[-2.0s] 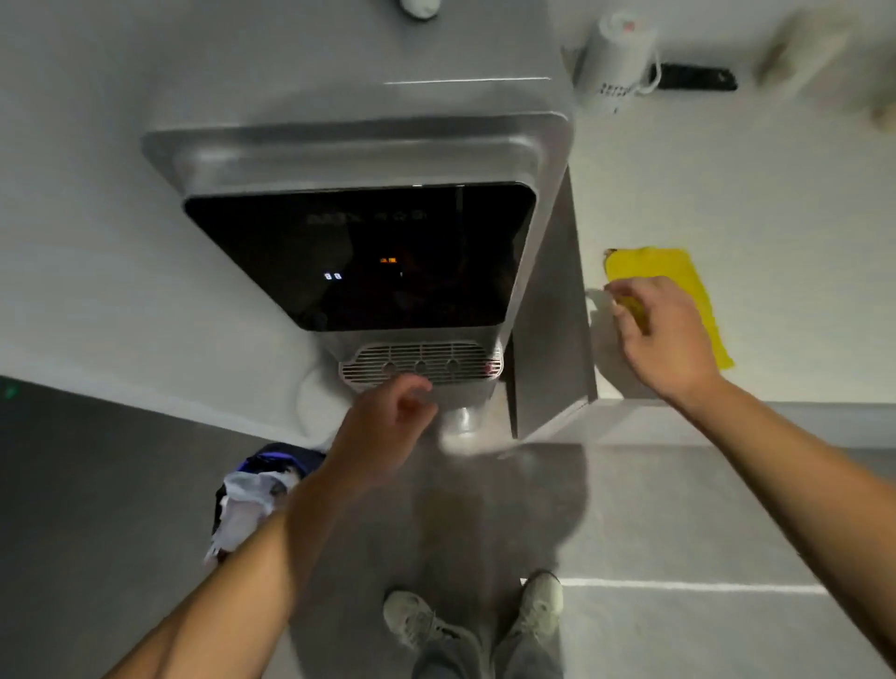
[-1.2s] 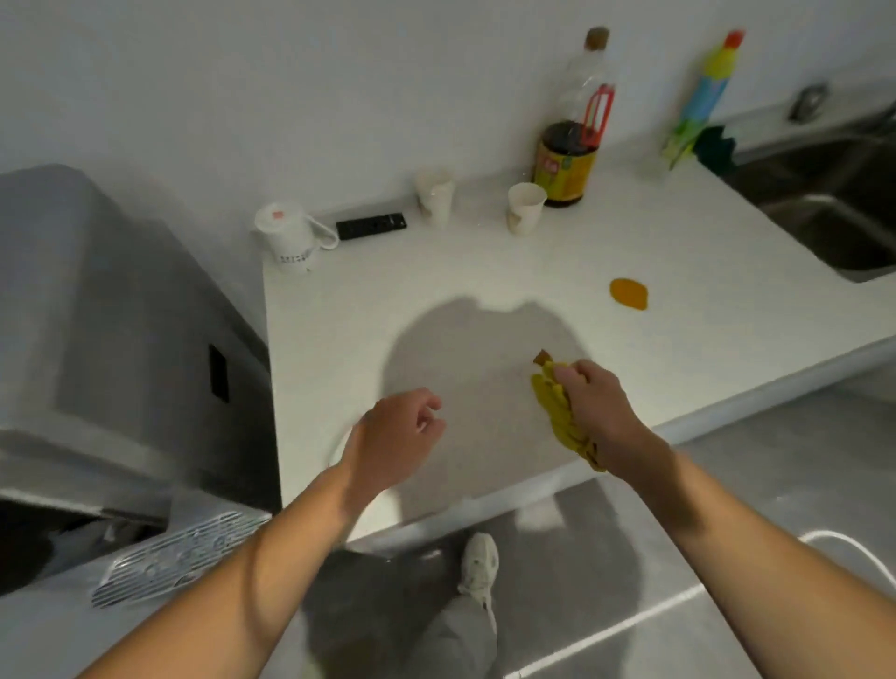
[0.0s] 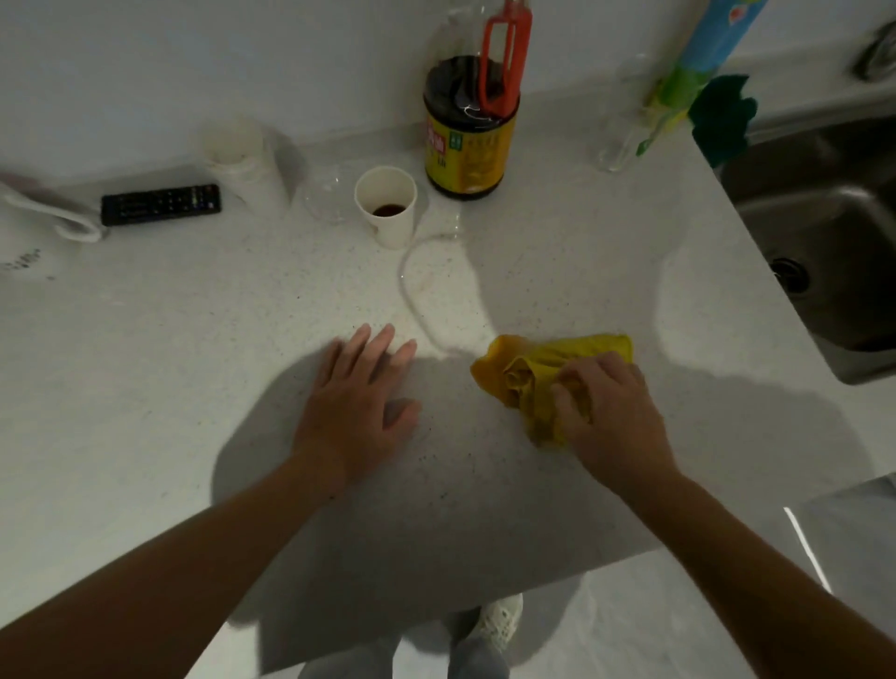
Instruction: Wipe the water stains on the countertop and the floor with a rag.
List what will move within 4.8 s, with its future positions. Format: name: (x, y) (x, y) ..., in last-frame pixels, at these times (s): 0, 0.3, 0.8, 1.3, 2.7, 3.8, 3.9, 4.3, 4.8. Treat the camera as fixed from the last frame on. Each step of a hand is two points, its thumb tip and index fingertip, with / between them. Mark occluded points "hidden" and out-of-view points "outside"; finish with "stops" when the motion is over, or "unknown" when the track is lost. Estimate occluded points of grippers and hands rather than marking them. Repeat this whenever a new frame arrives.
yellow rag: (567, 381) (551, 336) (564, 369) (506, 308) (466, 363) (460, 290) (436, 350) (481, 298) (509, 360)
left hand: (410, 400)/(405, 341) (413, 398)/(404, 339) (413, 403)/(403, 338) (414, 403)/(395, 339) (316, 414)/(286, 347) (313, 406)/(286, 355) (309, 406)/(282, 353) stops
right hand: (560, 386)/(564, 377) (528, 345)/(560, 292) (544, 391)/(539, 333) (467, 317)/(503, 271) (431, 381)/(458, 321) (431, 314)/(443, 261) (410, 387)/(416, 326) (447, 312)/(468, 259) (483, 390)/(496, 326)

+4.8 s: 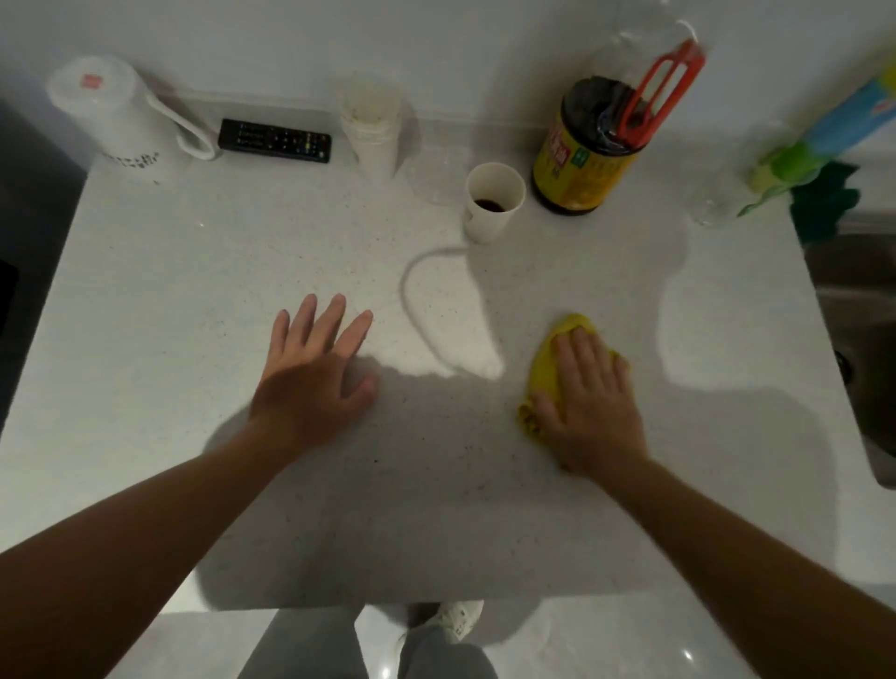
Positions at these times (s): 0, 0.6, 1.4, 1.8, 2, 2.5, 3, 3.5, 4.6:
yellow rag: (570, 378) (512, 418) (358, 314) (326, 454) (327, 308) (157, 517) outside outside (222, 602)
left hand: (371, 376)/(360, 315) (374, 372)/(365, 311) (157, 474)/(176, 430) (37, 499)/(14, 487) (21, 502)/(11, 495) (2, 513)/outside outside outside (139, 620)/(132, 563)
right hand: (538, 399)/(563, 343) (479, 440)/(506, 375) (315, 339)/(350, 283) (284, 489)/(316, 410) (282, 323)/(329, 271) (132, 561)/(166, 503) outside outside (201, 623)/(238, 574)

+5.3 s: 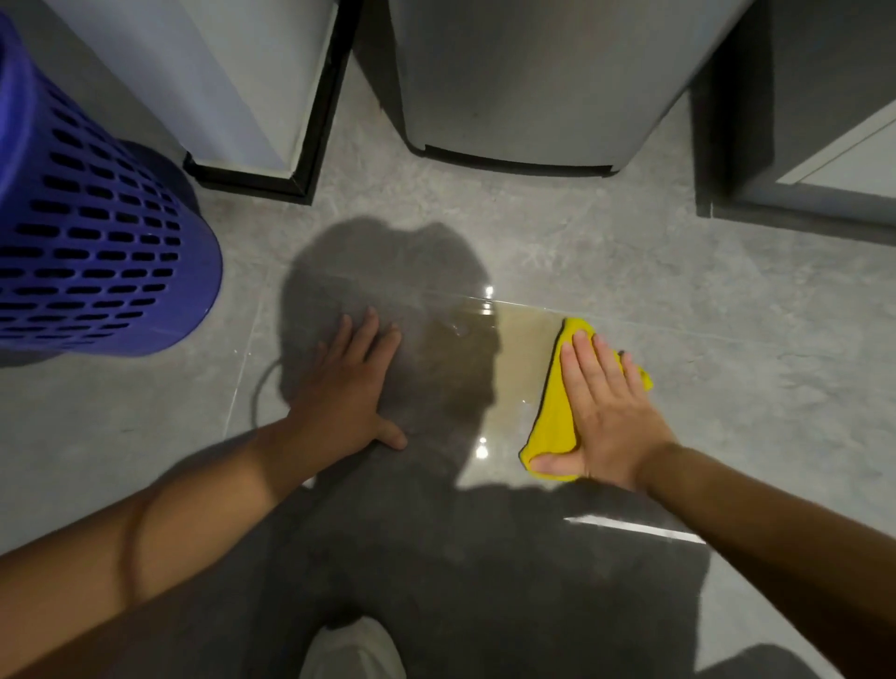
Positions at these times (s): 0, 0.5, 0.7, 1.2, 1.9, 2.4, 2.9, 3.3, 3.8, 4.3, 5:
yellow rag: (574, 400) (552, 429) (550, 359) (472, 393) (403, 352) (486, 343) (530, 310) (509, 404) (569, 315) (460, 398) (611, 454)
left hand: (410, 452)/(394, 323) (370, 456)/(333, 332) (370, 456)/(334, 332) (357, 460)/(325, 358) (408, 335)/(362, 312) (504, 395)/(491, 312) (555, 362)/(540, 275) (501, 463)/(520, 375) (575, 369)/(577, 284) (475, 459)/(465, 368) (591, 512)/(624, 424)
right hand: (531, 466)/(567, 358) (515, 493)/(546, 382) (516, 429)/(537, 305) (398, 396)/(502, 347) (552, 465)/(632, 364) (613, 493)/(693, 382) (643, 531)/(724, 413) (644, 529)/(729, 415) (642, 530)/(722, 413) (644, 536)/(721, 415) (655, 561)/(750, 452)

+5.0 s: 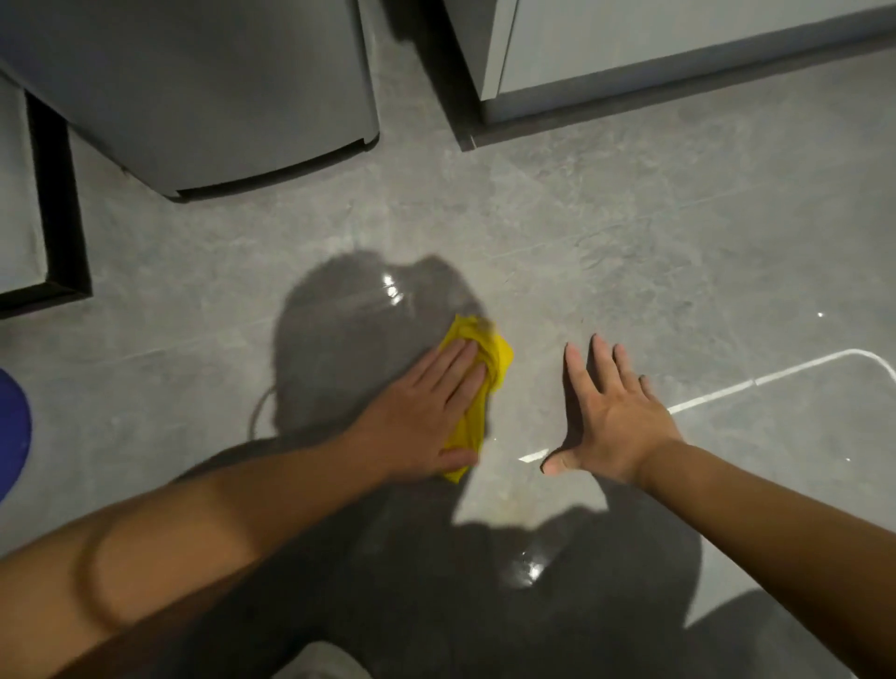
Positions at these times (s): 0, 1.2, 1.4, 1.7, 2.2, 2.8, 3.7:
yellow rag: (472, 392) (540, 484) (589, 417) (580, 404) hidden hidden hidden
left hand: (474, 450)/(473, 361) (568, 558)/(539, 451) (601, 465)/(585, 432) (617, 387)/(595, 371) unknown
right hand: (535, 465)/(575, 335) (638, 483)/(644, 459) (680, 473)/(683, 456) (736, 485)/(738, 474) unknown

